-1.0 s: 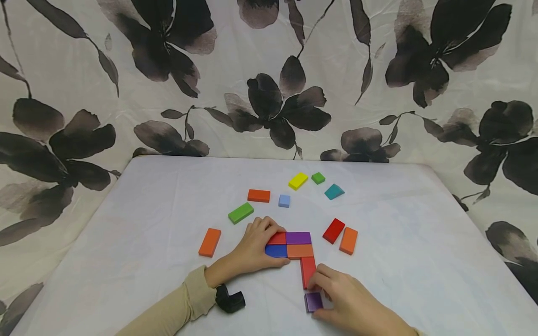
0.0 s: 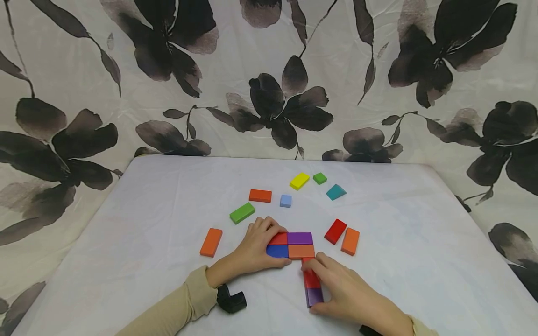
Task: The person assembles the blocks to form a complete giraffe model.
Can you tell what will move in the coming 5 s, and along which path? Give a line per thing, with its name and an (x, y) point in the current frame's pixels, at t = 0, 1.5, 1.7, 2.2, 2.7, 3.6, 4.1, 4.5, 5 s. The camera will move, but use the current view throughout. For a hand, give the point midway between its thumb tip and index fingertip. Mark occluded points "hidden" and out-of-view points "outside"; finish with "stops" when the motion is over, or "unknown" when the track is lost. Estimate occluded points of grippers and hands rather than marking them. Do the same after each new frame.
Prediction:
orange rectangular block: (211, 242) (211, 242) (211, 242) (211, 242) (211, 242) (219, 267) (240, 281) (260, 284) (262, 283)
left hand: (281, 246) (282, 246) (282, 246) (282, 244) (233, 234) (217, 268) (238, 283) (257, 285) (252, 290)

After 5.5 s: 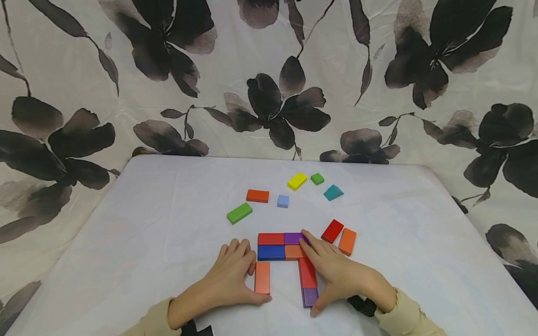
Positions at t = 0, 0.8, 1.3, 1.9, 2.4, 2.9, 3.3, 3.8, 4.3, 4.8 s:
light blue square block: (282, 202) (282, 202) (282, 202) (282, 202) (282, 202) (282, 202) (282, 202) (283, 201) (283, 201) (278, 187)
left hand: (254, 285) (256, 281) (257, 281) (257, 281) (256, 273) (261, 232) (278, 199) (279, 202) (279, 201) (274, 188)

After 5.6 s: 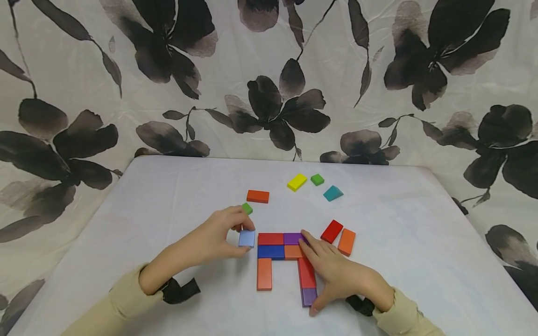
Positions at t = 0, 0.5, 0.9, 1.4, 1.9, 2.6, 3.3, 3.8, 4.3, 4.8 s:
light blue square block: (246, 239) (254, 299) (262, 305) (261, 304) (264, 299) stops
left hand: (245, 241) (253, 299) (261, 305) (255, 314) (256, 308) (257, 307) (253, 282) (266, 257) (266, 270) (265, 271)

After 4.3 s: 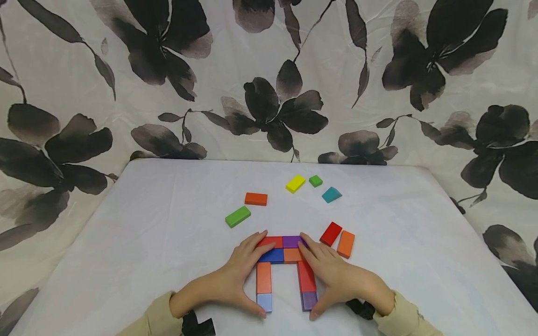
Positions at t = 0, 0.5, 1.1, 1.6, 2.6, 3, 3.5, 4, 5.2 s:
red rectangular block: (330, 234) (330, 234) (330, 234) (330, 234) (330, 234) (330, 234) (330, 234) (331, 234) (317, 239)

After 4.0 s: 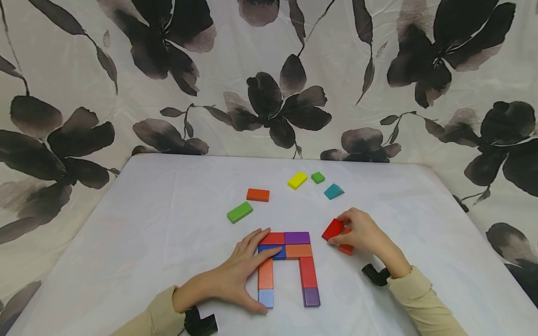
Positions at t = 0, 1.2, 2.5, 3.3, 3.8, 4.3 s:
red rectangular block: (333, 231) (320, 236) stops
right hand: (324, 230) (311, 234) stops

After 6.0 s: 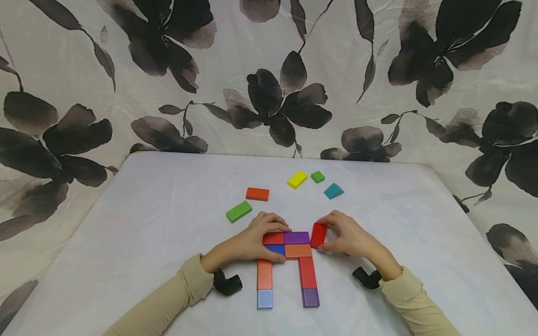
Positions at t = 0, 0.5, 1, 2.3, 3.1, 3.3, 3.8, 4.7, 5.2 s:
red-orange rectangular block: (257, 194) (257, 194) (257, 194) (257, 194) (257, 196) (258, 195) (283, 192) (315, 207) (316, 212)
right hand: (309, 235) (309, 235) (309, 235) (301, 210) (250, 192) (250, 193) (275, 194) (303, 206) (309, 211)

